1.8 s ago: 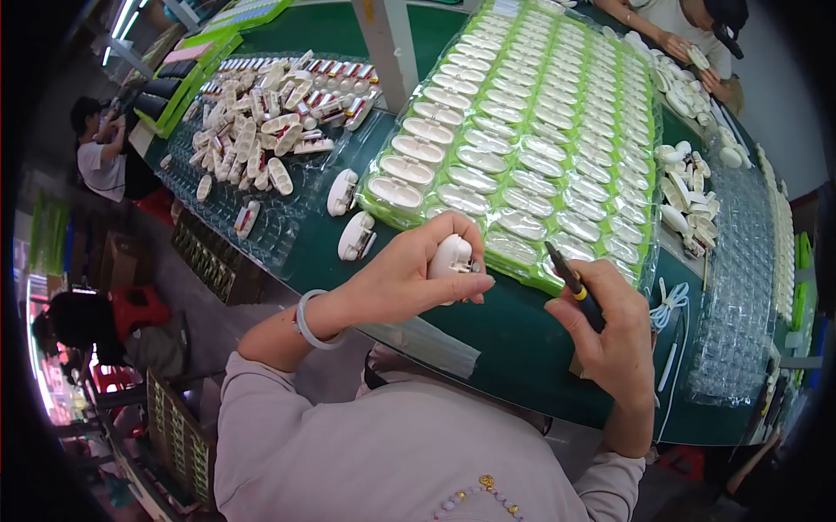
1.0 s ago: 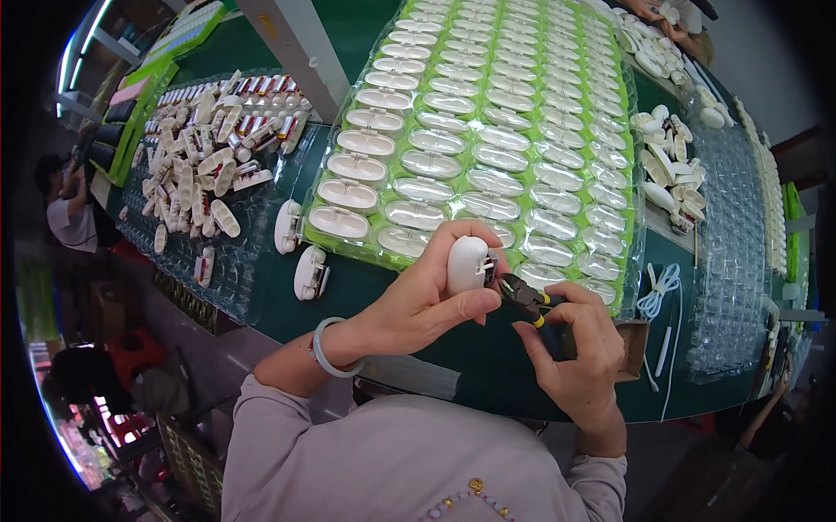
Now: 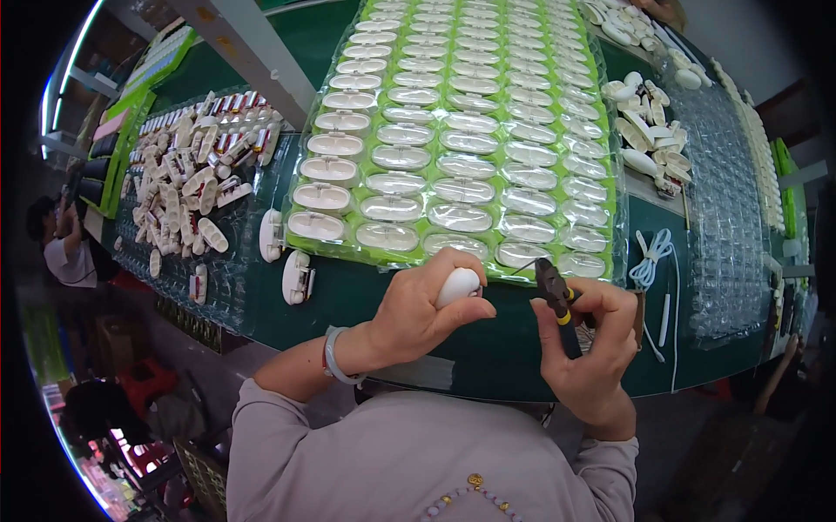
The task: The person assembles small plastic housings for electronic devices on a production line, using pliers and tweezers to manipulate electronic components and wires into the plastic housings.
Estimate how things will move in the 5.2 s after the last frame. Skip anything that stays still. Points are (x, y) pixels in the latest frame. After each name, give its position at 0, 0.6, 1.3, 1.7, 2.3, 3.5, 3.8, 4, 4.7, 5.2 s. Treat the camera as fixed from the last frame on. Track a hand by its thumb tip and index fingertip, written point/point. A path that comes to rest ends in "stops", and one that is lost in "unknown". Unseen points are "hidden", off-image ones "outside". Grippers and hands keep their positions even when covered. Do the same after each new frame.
black and yellow pliers: (558, 298) (649, 323) (525, 379) (545, 387) (612, 327) (539, 158) (209, 175) (107, 132) (510, 235) (523, 285)
white housing insert with battery: (477, 291) (498, 335) (520, 328) (538, 335) (587, 296) (505, 188) (216, 198) hidden hidden hidden
white oval housing lid: (457, 287) (488, 310) (504, 314) (513, 307) (415, 9) hidden hidden hidden hidden hidden
white housing insert with battery: (306, 281) (306, 281) (306, 281) (306, 281) (306, 281) (318, 274) (321, 273) (328, 264) (363, 276) (490, 250)
white oval housing lid: (293, 277) (293, 277) (293, 277) (293, 277) (293, 277) (305, 265) (309, 263) (318, 253) (337, 271) (468, 256)
left hand: (487, 305)/(476, 266) (486, 302)/(521, 308) (503, 330)/(529, 313) (507, 326)/(525, 293) (391, 12)/(383, 7) (305, 266)/(273, 261) (348, 279)/(307, 277) (351, 267)/(314, 260) (383, 294)/(384, 238) (494, 290)/(496, 223)
right hand: (538, 312)/(582, 301) (635, 358)/(655, 344) (526, 349)/(523, 340) (548, 350)/(554, 350) (607, 309)/(609, 302) (539, 194)/(541, 172) (220, 186)/(225, 166) (125, 148)/(128, 131) (508, 279)/(509, 249) (525, 311)/(541, 299)

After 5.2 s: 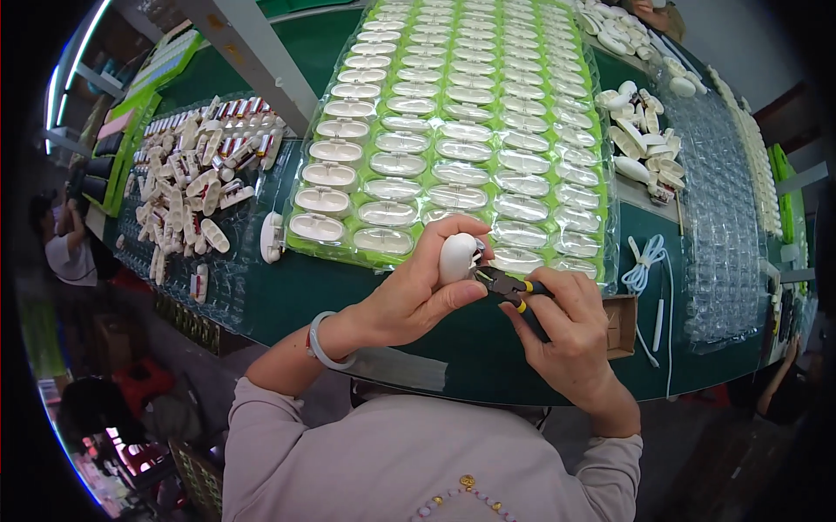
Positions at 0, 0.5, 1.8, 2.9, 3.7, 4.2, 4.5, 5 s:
black and yellow pliers: (512, 290) (493, 297) (546, 360) (567, 363) (635, 337) (643, 268) (597, 195) (211, 157)
white housing insert with battery: (478, 254) (462, 260) (491, 326) (555, 324) (620, 313) (619, 261) (581, 215) (222, 177)
white oval housing lid: (457, 260) (443, 268) (475, 310) (483, 308) (386, 17) hidden hidden hidden
white oval housing lid: (269, 236) (269, 236) (269, 236) (269, 236) (269, 236) (269, 236) (269, 236) (294, 218)
left hand: (483, 293)/(485, 229) (473, 301)/(465, 241) (477, 298)/(514, 304) (479, 322)/(506, 299) (373, 20)/(375, 10) (420, 9)/(415, 4) (322, 263)/(300, 227) (319, 250)/(297, 226)
right hand: (515, 315)/(530, 303) (497, 321)/(518, 314) (557, 343)/(557, 325) (572, 339)/(572, 337) (628, 322)/(633, 312) (641, 271)/(643, 259) (605, 233)/(610, 206) (220, 183)/(241, 151)

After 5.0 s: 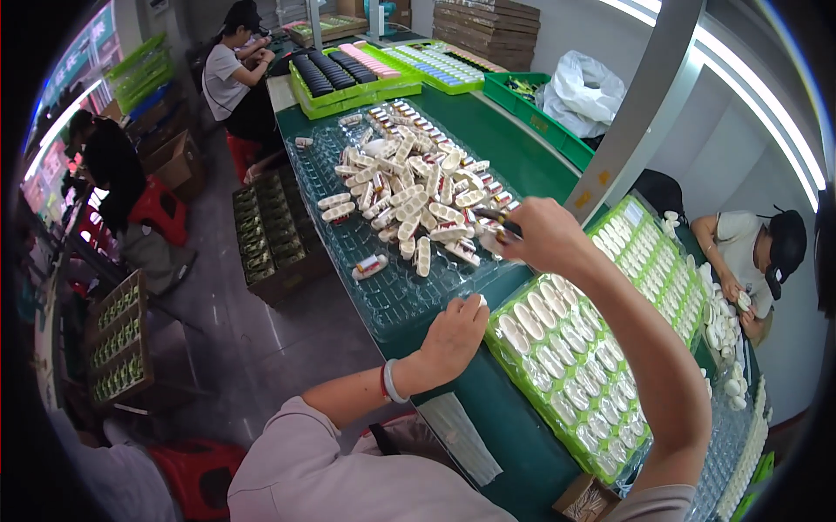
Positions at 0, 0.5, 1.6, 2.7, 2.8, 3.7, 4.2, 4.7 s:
black and yellow pliers: (503, 222) (537, 276) (585, 460) (578, 462) (578, 461) (609, 519) (562, 490) (541, 486)
white housing insert with battery: hidden hidden (604, 431) (600, 433) (599, 432) (595, 443) (586, 456) (587, 460)
white oval housing lid: (481, 301) hidden (589, 424) (584, 427) (583, 427) (585, 429) (573, 444) (576, 452)
left hand: (473, 336)/(481, 309) (459, 349)/(474, 321) (576, 460)/(602, 415) (578, 455)/(595, 422) (578, 455)/(594, 421) (591, 414)/(592, 430) (587, 435)/(592, 455) (569, 460)/(576, 457)
right hand: (495, 245)/(520, 241) (534, 304)/(543, 290) (572, 476)/(594, 476) (555, 474)/(594, 457) (555, 473)/(593, 457) outside/(626, 520) (578, 491)/(592, 479) (556, 490)/(565, 480)

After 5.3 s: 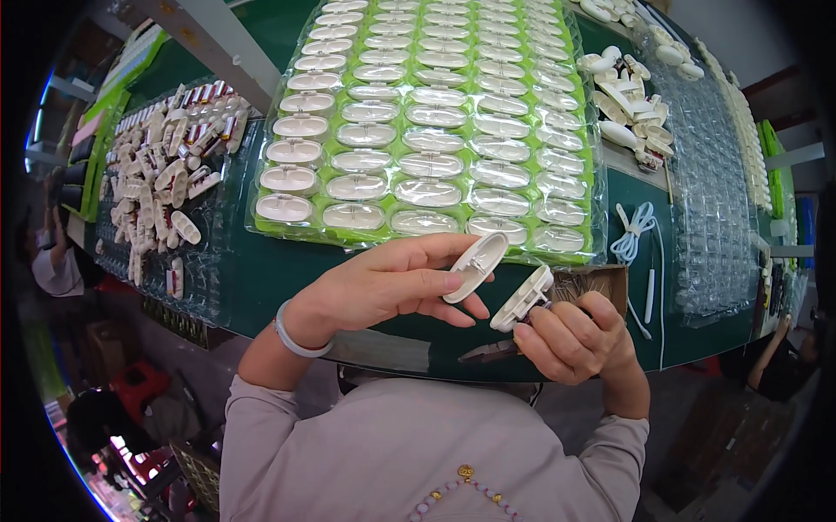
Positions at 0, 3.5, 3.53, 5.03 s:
black and yellow pliers: (496, 350) (676, 236) (689, 250) (696, 226)
left hand: (464, 273)/(485, 244) (381, 459)/(477, 406) (398, 430)/(492, 368) (704, 111)/(680, 128)
right hand: (526, 340)/(517, 333) (653, 265)/(665, 213) (667, 274)/(679, 225) (689, 227)/(687, 216)

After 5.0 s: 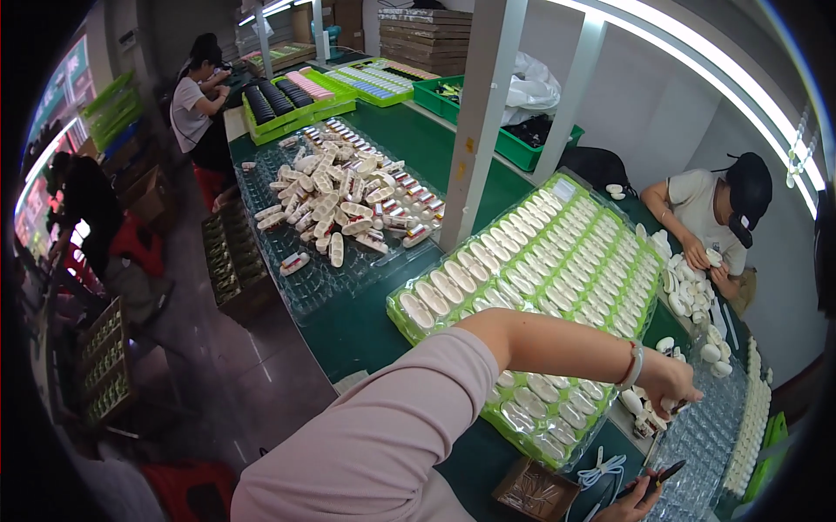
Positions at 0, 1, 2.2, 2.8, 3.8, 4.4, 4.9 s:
black and yellow pliers: (653, 480) (550, 463) (521, 476) (581, 478) outside stops
white-handled pick tool: (587, 519) (587, 519) (587, 519) (587, 519) (587, 519) outside (491, 433)
white lidded housing with battery: (671, 403) (515, 417) (520, 416) (521, 442) (496, 461) (503, 454) (506, 410)
left hand: (702, 396)/(678, 407) (513, 431)/(537, 409) (516, 416)/(540, 407) (515, 427)/(535, 435) (503, 438)/(507, 452) (489, 484)/(519, 456) (499, 374)/(525, 398)
right hand: (647, 480)/(650, 474) (531, 469)/(565, 447) (503, 473)/(539, 458) (547, 483)/(597, 463) outside outside/(573, 517) (472, 470)/(504, 434)

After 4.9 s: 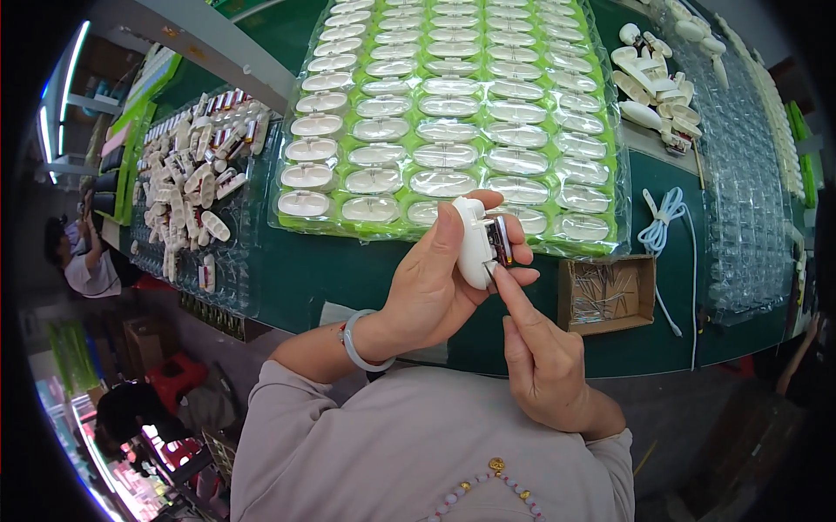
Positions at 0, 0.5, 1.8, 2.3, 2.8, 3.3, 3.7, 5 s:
white-handled pick tool: (492, 274) (488, 267) hidden (704, 124) (597, 262) (594, 278) (579, 275) (466, 251)
white lidded housing with battery: (479, 243) (475, 236) (293, 258) (311, 264) (293, 267) stops
white lidded housing with battery: hidden hidden hidden (670, 106) (536, 254) (529, 249) (504, 243) (445, 224)
left hand: (432, 201)/(498, 199) (425, 200)/(488, 195) (238, 264)/(297, 217) (304, 248)/(300, 233) (525, 267)/(532, 179) (505, 252)/(541, 225) (506, 288)/(503, 203) (384, 189)/(452, 187)
right hand: (508, 330)/(506, 271) (504, 326)/(501, 262) (621, 263)/(628, 235) (674, 111)/(676, 94) (541, 287)/(553, 233) (529, 283)/(551, 250) (517, 280)/(544, 230) (489, 304)/(476, 248)

